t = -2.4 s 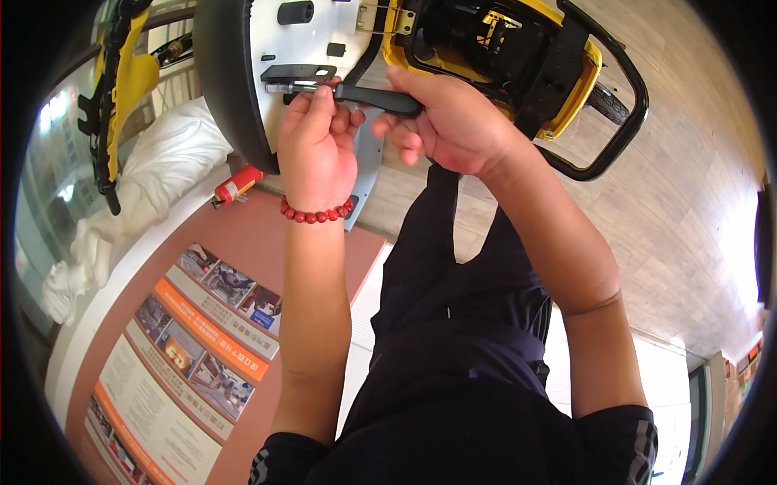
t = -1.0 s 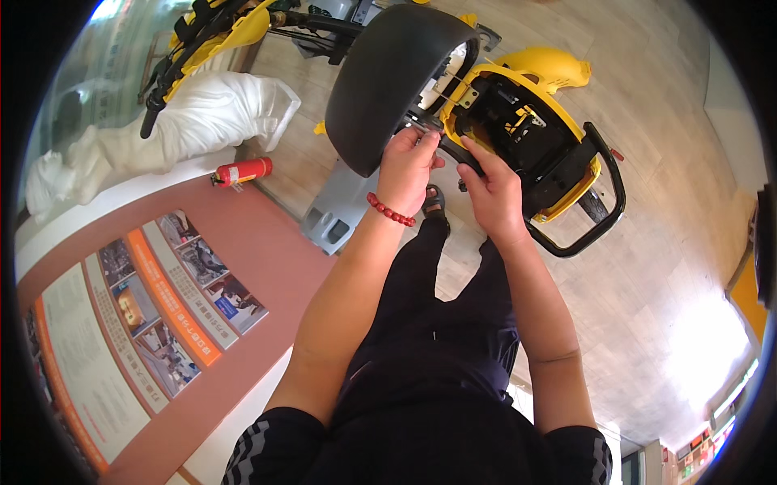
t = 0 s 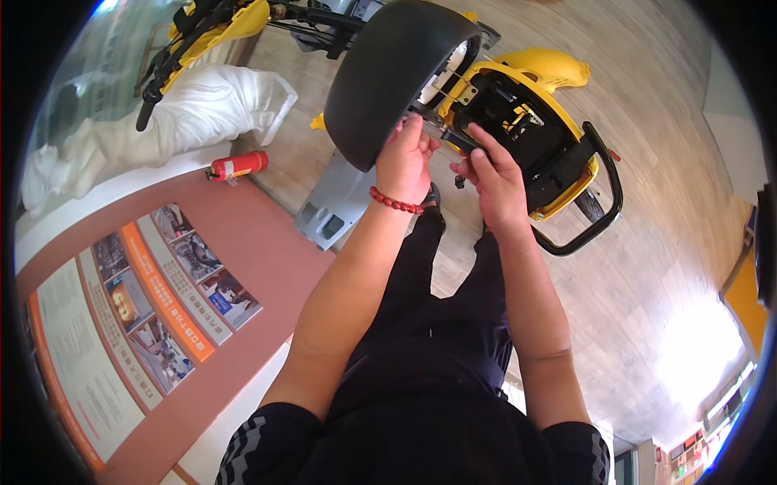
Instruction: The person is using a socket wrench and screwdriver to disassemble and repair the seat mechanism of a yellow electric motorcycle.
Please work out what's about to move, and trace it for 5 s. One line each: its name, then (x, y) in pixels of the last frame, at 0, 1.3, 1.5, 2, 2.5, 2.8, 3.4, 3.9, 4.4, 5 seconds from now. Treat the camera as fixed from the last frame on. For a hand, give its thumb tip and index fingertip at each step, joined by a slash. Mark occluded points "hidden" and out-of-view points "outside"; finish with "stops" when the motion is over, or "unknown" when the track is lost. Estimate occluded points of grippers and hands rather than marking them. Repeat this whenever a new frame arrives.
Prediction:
socket wrench with black handle: (449, 133) (453, 136) (454, 143) (454, 145) (440, 128) (430, 132) (432, 130) (428, 130) (429, 129) (433, 127)
left hand: (412, 113)/(412, 120) (409, 101)/(410, 118) (410, 97)/(411, 114) (404, 105)/(409, 120) (390, 111)/(398, 114) (372, 103)/(388, 113) (377, 101)/(388, 112) (366, 102)/(385, 114) stops
right hand: (479, 148)/(469, 132) (486, 134)/(472, 136) (474, 141)/(463, 144) (471, 143)/(461, 147) (461, 137)/(459, 134) (453, 136)/(445, 147) (449, 139)/(447, 134) (449, 138)/(443, 147) (446, 134)/(445, 135) (455, 128)/(450, 133)

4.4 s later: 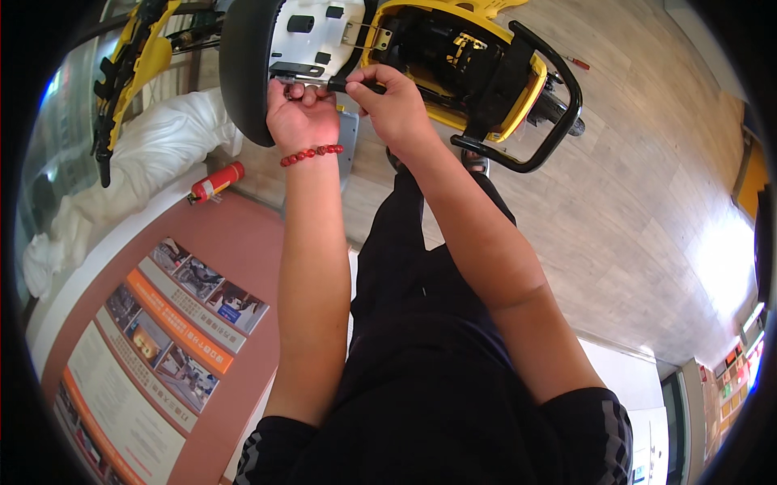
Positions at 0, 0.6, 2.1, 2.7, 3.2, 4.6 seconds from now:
socket wrench with black handle: (333, 84) (334, 80) (335, 82) (362, 101) (397, 163) (339, 57)
left hand: (271, 80)/(285, 85) (270, 80)/(282, 86) (267, 81)/(284, 86) (301, 97)/(312, 88) (329, 165)/(340, 158) (274, 100)/(227, 61)
right hand: (349, 82)/(353, 84) (352, 73)/(353, 79) (349, 82)/(354, 77) (381, 102)/(380, 100) (425, 159)/(418, 166) (308, 61)/(308, 73)

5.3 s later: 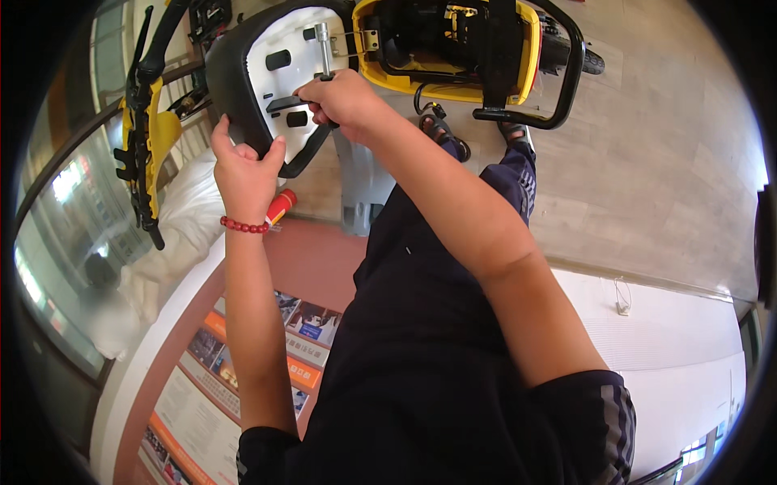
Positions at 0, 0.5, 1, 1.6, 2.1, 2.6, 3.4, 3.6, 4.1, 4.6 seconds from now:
socket wrench with black handle: (327, 73) (426, 82) (532, 123) (583, 158) (599, 157) (603, 150) (626, 151) (627, 159) (640, 182) (589, 249)
small metal nut: hidden hidden hidden (380, 240) hidden hidden hidden hidden (355, 298) (363, 291)
left hand: (277, 141)/(228, 121) (276, 139)/(228, 120) (257, 146)/(258, 131) (369, 224)/(366, 204) (378, 248)/(363, 224) outside outside (355, 364)/(344, 369) (342, 299)/(336, 283) (351, 284)/(353, 270)
right hand: (298, 93)/(297, 99) (400, 94)/(404, 99) (511, 137)/(506, 142) (561, 174)/(557, 177) (576, 171)/(572, 172) (579, 164)/(577, 168) (603, 160)/(594, 159) (604, 166)/(597, 165) (618, 187)/(611, 181) (570, 255)/(568, 249)

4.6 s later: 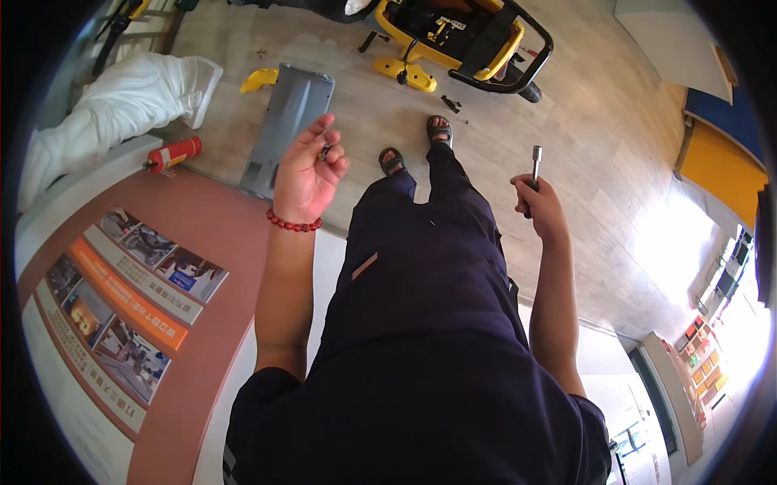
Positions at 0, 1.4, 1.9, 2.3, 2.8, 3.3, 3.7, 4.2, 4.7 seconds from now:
socket wrench with black handle: (533, 181) (564, 135) (545, 126) (503, 130) (425, 154) (444, 160) (447, 132) (448, 129) (445, 124)
small metal nut: (325, 150) hidden hidden hidden hidden hidden hidden hidden (353, 100)
left hand: (318, 135)/(328, 120) (385, 106)/(385, 97) (346, 131)/(352, 131) (298, 148)/(305, 146) (269, 161)/(274, 160) (336, 129)/(341, 133) (357, 112)/(359, 113) (364, 103)/(361, 104) (361, 107)/(359, 106)
right hand: (517, 183)/(512, 184) (550, 139)/(546, 141) (532, 131)/(528, 134) (490, 139)/(493, 144) (420, 163)/(428, 164) (445, 160)/(446, 158) (447, 126)/(445, 124) (448, 122)/(446, 121) (447, 118)/(443, 116)

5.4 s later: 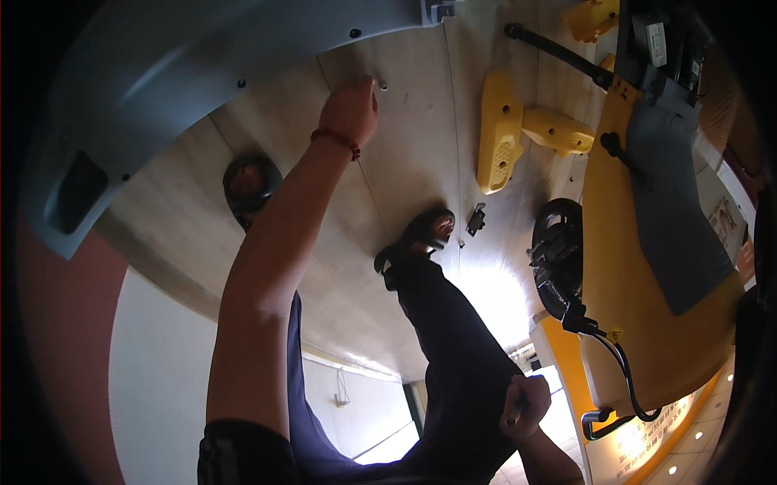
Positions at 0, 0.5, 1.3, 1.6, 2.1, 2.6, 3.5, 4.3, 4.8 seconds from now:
socket wrench with black handle: (516, 412) (513, 418) (469, 368) (483, 417) outside outside (626, 483) (720, 318) (717, 302)
left hand: (374, 92)/(370, 91) (377, 94)/(371, 88) (326, 345)/(309, 335) (348, 405)/(331, 386) outside outside outside/(650, 476) (738, 311)/(731, 298) (717, 340)/(710, 329)
right hand: (520, 383)/(520, 380) (511, 391)/(512, 387) (473, 374)/(472, 368) (479, 427)/(481, 414) outside outside outside/(612, 483) (709, 338)/(703, 320) (706, 311)/(700, 301)

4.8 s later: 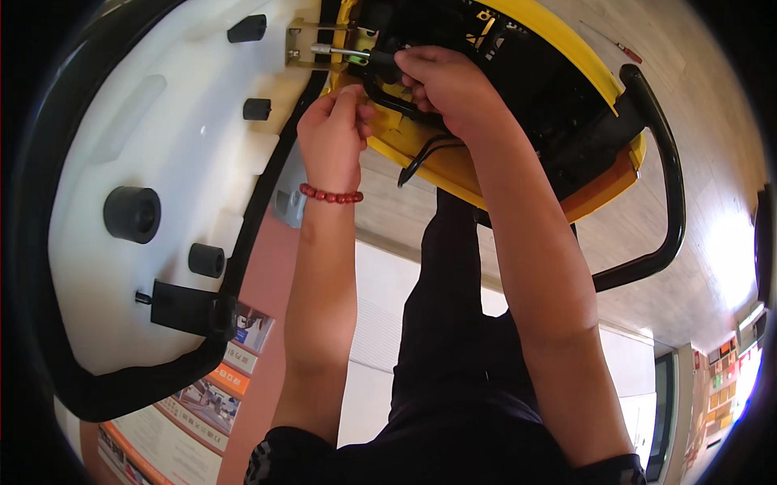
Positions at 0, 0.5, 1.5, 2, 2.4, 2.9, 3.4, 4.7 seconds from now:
socket wrench with black handle: (370, 57) (356, 56) (348, 58) (351, 61) (352, 65) (354, 61) stops
left hand: (352, 88)/(361, 90) (353, 81)/(364, 79) (360, 61)/(377, 72) (366, 52)/(376, 59) (367, 60)/(378, 71) (375, 56)/(384, 69) stops
right hand: (394, 58)/(391, 65) (381, 55)/(380, 65) (373, 68)/(380, 60) (374, 70)/(377, 59) (394, 70)/(394, 92) (387, 76)/(390, 64) (399, 66)/(395, 62) (410, 73)/(400, 75)

